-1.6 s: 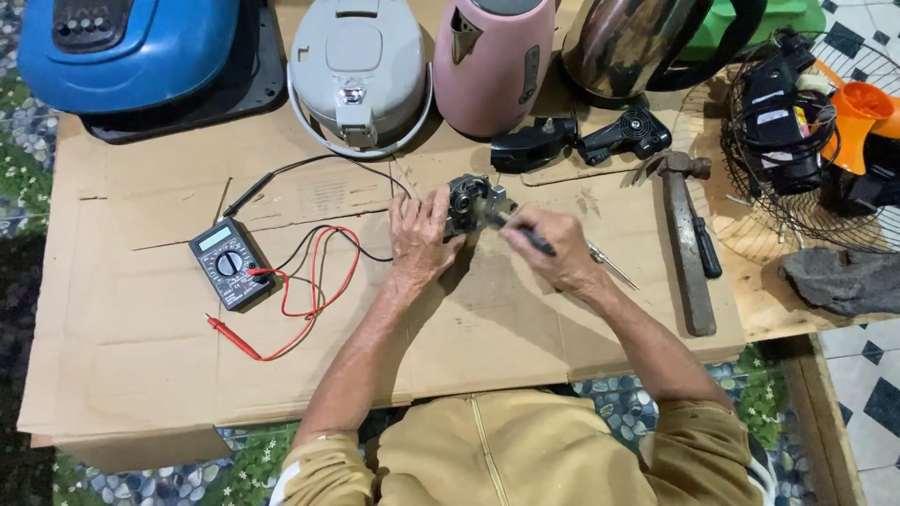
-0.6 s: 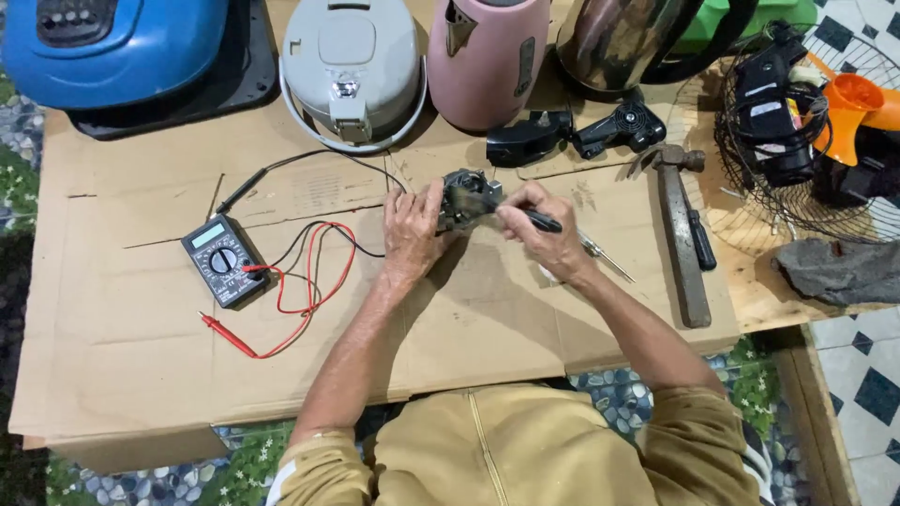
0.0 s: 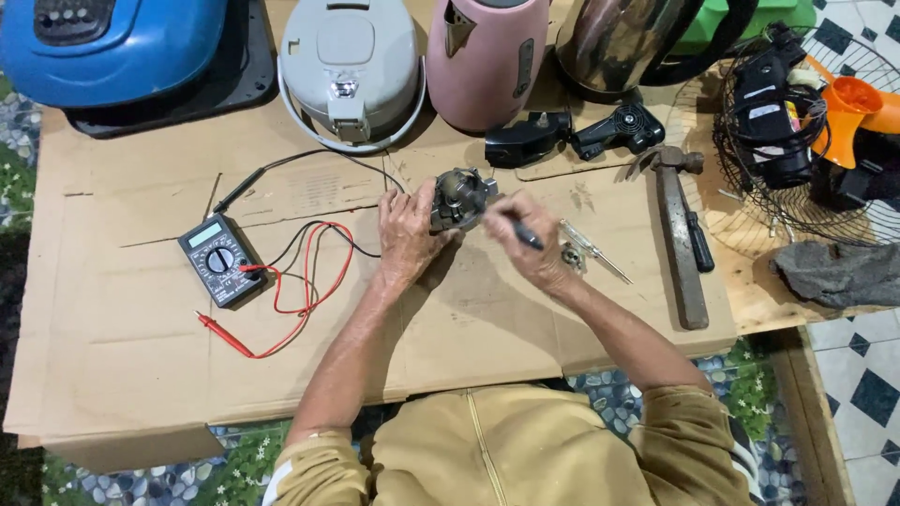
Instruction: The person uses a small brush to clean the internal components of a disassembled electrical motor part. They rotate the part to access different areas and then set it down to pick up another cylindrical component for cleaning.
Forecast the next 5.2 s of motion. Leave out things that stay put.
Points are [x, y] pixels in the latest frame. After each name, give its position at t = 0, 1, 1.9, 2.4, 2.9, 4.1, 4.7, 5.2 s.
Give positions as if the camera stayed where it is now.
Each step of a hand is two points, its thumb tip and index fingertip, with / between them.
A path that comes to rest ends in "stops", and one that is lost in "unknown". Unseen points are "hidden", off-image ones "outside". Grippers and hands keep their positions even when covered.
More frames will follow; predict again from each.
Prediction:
small black-handled brush: [501, 215] [490, 237] [500, 217] [493, 227] [500, 210] [496, 218] [501, 218] [501, 226]
right hand: [486, 213]/[488, 215] [479, 240]/[483, 240] [488, 216]/[496, 217] [484, 227]/[487, 228] [486, 209]/[486, 209] [473, 211]/[476, 216] [487, 220]/[493, 221] [484, 224]/[490, 226]

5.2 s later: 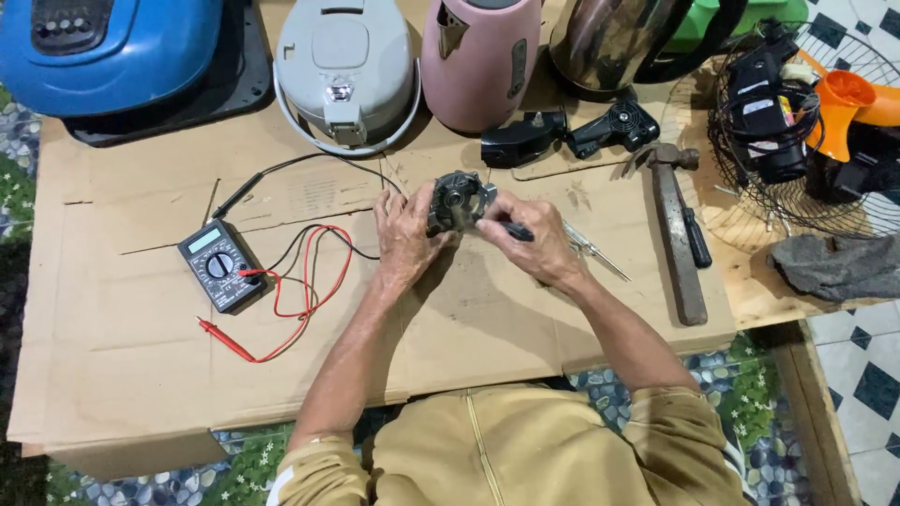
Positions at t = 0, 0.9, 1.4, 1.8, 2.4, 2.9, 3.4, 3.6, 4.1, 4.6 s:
small black-handled brush: [498, 225] [499, 215] [502, 212] [507, 210] [507, 209] [513, 215] [515, 215] [507, 226] [497, 236] [504, 218]
right hand: [481, 223]/[487, 225] [482, 216]/[484, 218] [491, 217]/[492, 213] [490, 215]/[492, 214] [491, 210]/[492, 210] [498, 216]/[499, 216] [500, 215]/[501, 213] [493, 228]/[497, 230] [481, 238]/[486, 236] [492, 222]/[497, 221]

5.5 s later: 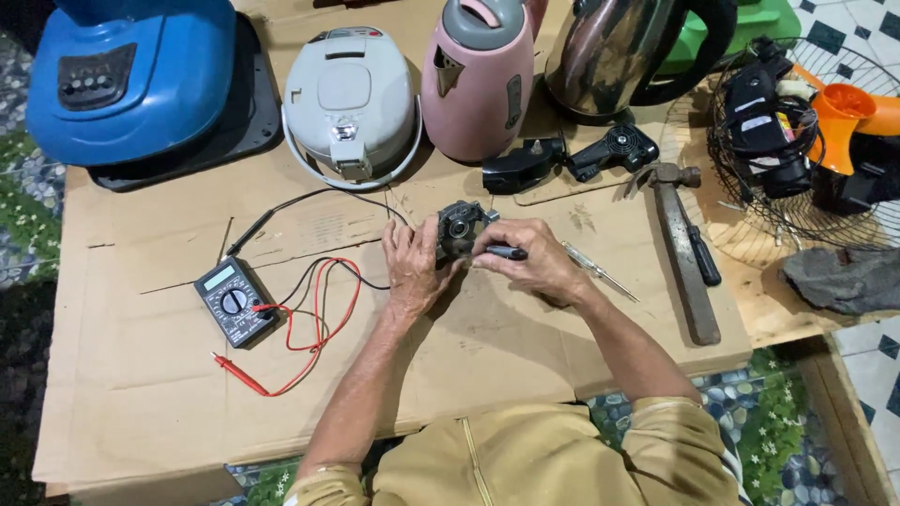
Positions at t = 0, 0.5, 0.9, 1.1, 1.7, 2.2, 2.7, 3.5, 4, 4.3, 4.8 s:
small black-handled brush: [488, 250] [489, 247] [499, 242] [502, 236] [490, 251] [481, 265] [482, 269] [485, 268] [481, 271] [482, 271] [485, 257]
right hand: [476, 263]/[475, 255] [481, 254]/[474, 250] [488, 244]/[483, 238] [492, 236]/[498, 226] [483, 251]/[486, 246] [473, 264]/[474, 258] [474, 268]/[474, 262] [477, 269]/[478, 262] [474, 270]/[473, 264] [476, 271]/[474, 264] [480, 266]/[480, 254]

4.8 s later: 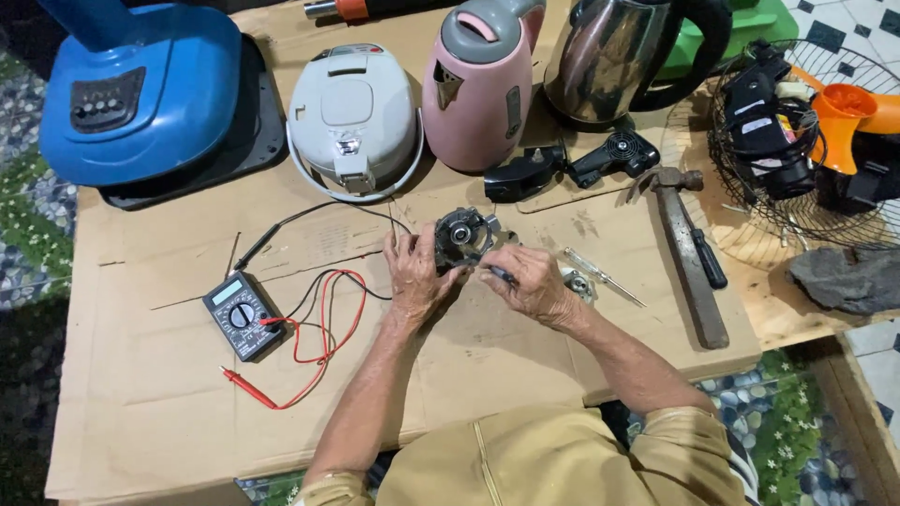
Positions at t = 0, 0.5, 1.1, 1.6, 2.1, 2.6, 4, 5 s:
small black-handled brush: [485, 266] [494, 251] [487, 253] [502, 248] [481, 257] [492, 240] [472, 278] [481, 268]
right hand: [480, 275]/[480, 263] [490, 252]/[493, 247] [479, 255]/[484, 249] [496, 251]/[497, 246] [472, 258]/[475, 254] [485, 240]/[485, 238] [454, 279]/[460, 278] [461, 260]/[469, 267]

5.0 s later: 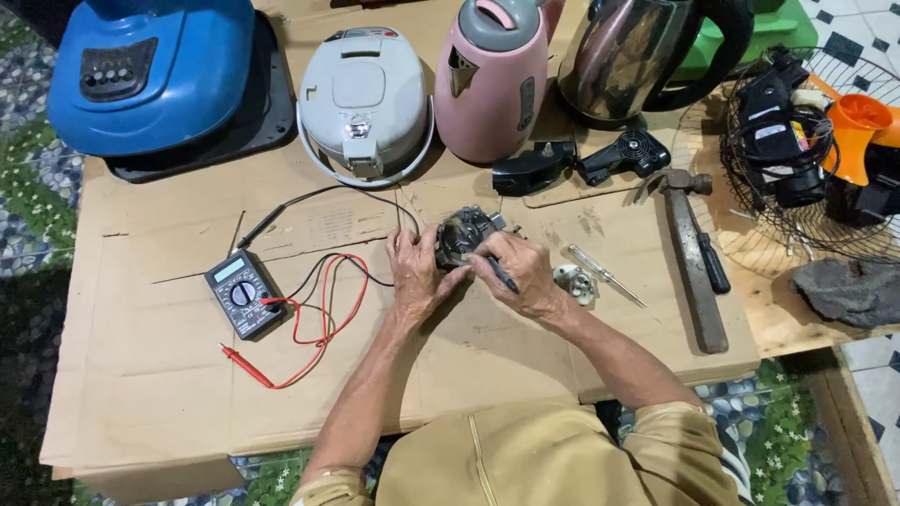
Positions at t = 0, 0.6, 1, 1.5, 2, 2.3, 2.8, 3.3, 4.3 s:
small black-handled brush: [489, 260] [493, 252] [492, 248] [493, 255] [482, 272] [489, 262] [492, 259] [488, 254] [499, 241]
right hand: [470, 251]/[477, 259] [477, 252]/[487, 242] [485, 248]/[483, 240] [486, 253]/[484, 245] [470, 269]/[467, 263] [480, 260]/[478, 254] [481, 261]/[478, 258] [481, 252]/[480, 252] [490, 238]/[485, 236]

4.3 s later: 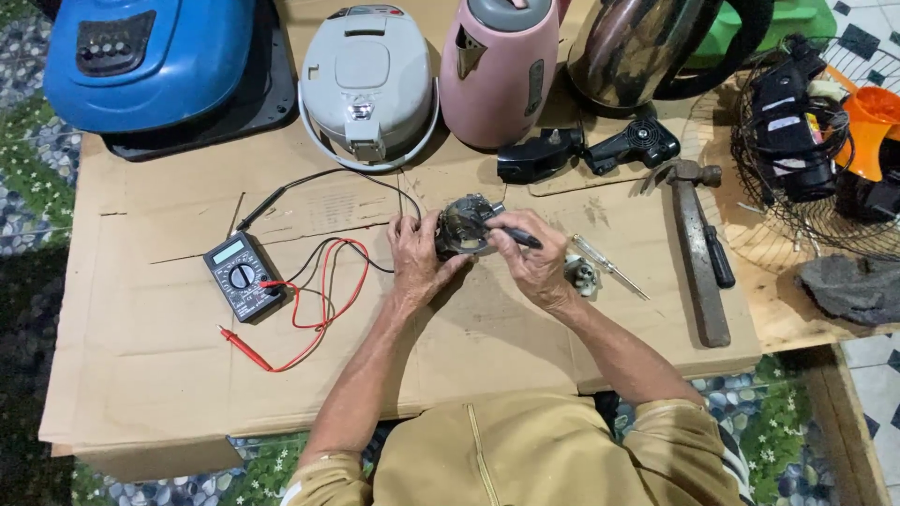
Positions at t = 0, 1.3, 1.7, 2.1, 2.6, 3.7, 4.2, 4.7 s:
small black-handled brush: [503, 231] [489, 259] [489, 247] [493, 255] [511, 234] [505, 238] [513, 233] [506, 245]
right hand: [494, 227]/[489, 224] [473, 258]/[468, 253] [478, 246]/[475, 241] [482, 258]/[479, 252] [499, 233]/[497, 231] [491, 235]/[489, 232] [503, 233]/[502, 226] [495, 242]/[494, 238]

